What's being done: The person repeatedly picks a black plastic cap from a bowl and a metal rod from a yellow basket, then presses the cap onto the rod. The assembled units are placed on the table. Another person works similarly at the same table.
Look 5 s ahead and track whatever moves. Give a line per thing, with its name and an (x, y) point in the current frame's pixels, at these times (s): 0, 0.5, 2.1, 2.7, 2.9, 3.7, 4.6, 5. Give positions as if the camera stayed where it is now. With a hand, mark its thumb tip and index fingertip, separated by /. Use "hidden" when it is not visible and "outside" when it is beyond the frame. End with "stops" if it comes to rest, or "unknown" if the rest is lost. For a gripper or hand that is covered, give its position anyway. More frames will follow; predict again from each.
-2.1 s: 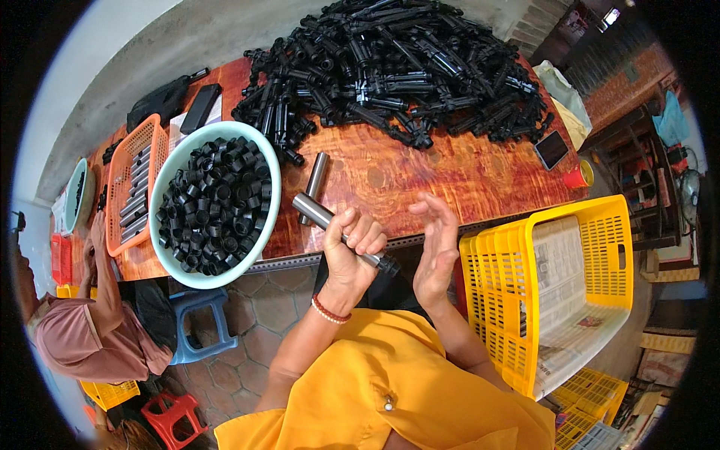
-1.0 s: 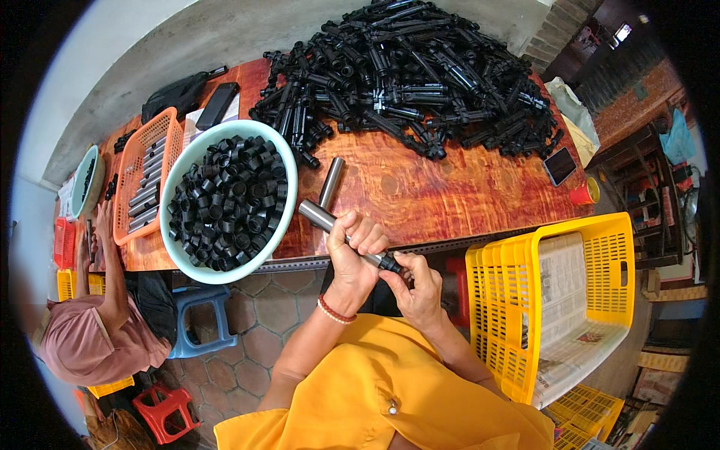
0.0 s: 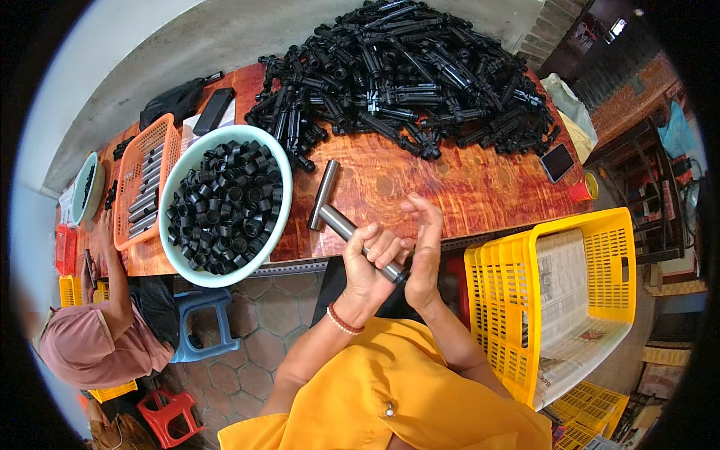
silver metal tube: (360, 242) (341, 237) (332, 242) (338, 243) (340, 242) (356, 238) (354, 184) (385, 185)
black plastic insert: (402, 277) (382, 268) (382, 267) (383, 267) (381, 269) (397, 262) hidden hidden
left hand: (372, 223)/(362, 249) (351, 216)/(343, 243) (328, 210)/(329, 239) (338, 214)/(332, 239) (352, 215)/(344, 240) (358, 208)/(357, 225) (383, 173)/(375, 188) (396, 185)/(390, 183)
right hand: (431, 247)/(419, 198) (473, 267)/(471, 217) (370, 276)/(387, 252) (405, 265)/(413, 237) (472, 275)/(480, 223) (448, 232)/(424, 224) (451, 236)/(431, 231) (430, 225)/(411, 223)

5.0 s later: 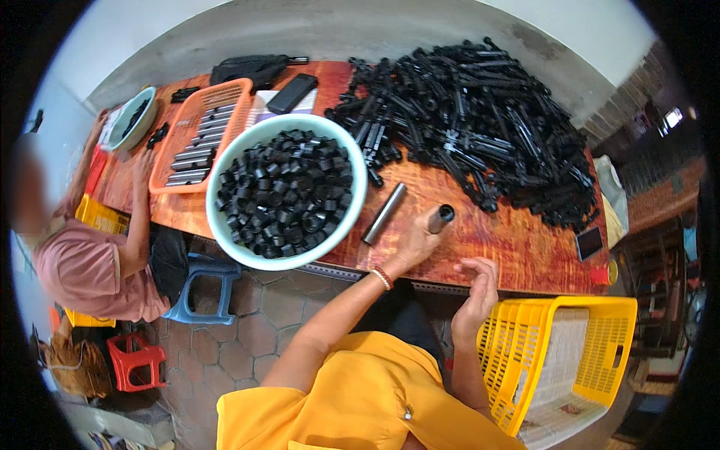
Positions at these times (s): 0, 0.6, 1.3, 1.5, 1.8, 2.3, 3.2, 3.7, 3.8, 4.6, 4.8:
black plastic cap: hidden hidden (452, 201) (452, 209) (446, 211) (446, 214) (447, 217) (448, 221) (448, 223) hidden hidden
left hand: (450, 223)/(444, 220) (448, 233)/(447, 227) (451, 228)/(447, 218) (451, 229)/(446, 218) (449, 228)/(445, 214) (450, 231)/(446, 219) (446, 234)/(447, 223) (445, 233)/(440, 232) (448, 240)/(442, 239) (441, 256)/(442, 235) (445, 252)/(445, 231)
right hand: (479, 271)/(461, 264) (323, 197)/(323, 182) (444, 212)/(455, 202) (447, 221)/(457, 210) (442, 224)/(453, 211) (445, 223)/(447, 203) (444, 225)/(448, 207) (440, 226)/(454, 217) (444, 226)/(456, 216) (391, 236)/(420, 239) (393, 231)/(421, 237)

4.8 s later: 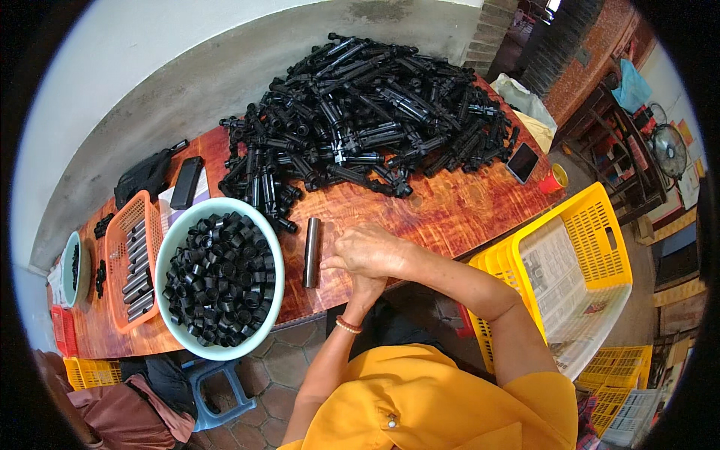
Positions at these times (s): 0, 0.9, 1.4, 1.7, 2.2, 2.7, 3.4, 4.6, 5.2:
silver metal tube: hidden hidden hidden (372, 250) (375, 275) (211, 293) hidden hidden hidden
black plastic cap: hidden hidden hidden (368, 221) (372, 232) (173, 250) hidden hidden hidden
left hand: (386, 254)/(376, 236) (390, 262)/(385, 241) (395, 253)/(384, 234) (393, 251)/(387, 259) (398, 270)/(392, 278) (213, 290)/(214, 267) (138, 268)/(136, 265) outside outside
right hand: (322, 268)/(352, 257) (316, 265)/(348, 255) (323, 247)/(344, 242) (383, 180)/(351, 208) (381, 257)/(370, 228) (401, 245)/(400, 233) (387, 267)/(387, 254) (389, 270)/(388, 262) (364, 197)/(366, 175)

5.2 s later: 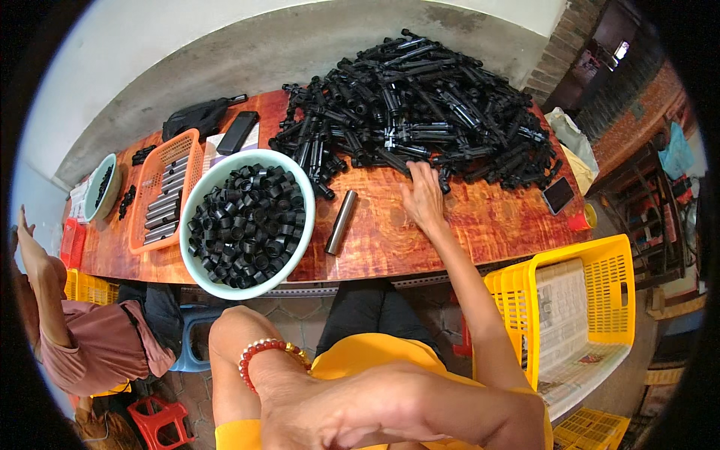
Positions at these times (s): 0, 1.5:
left hand: outside (365, 266)/(377, 266)
right hand: (405, 186)/(412, 166) (430, 255)/(441, 222)

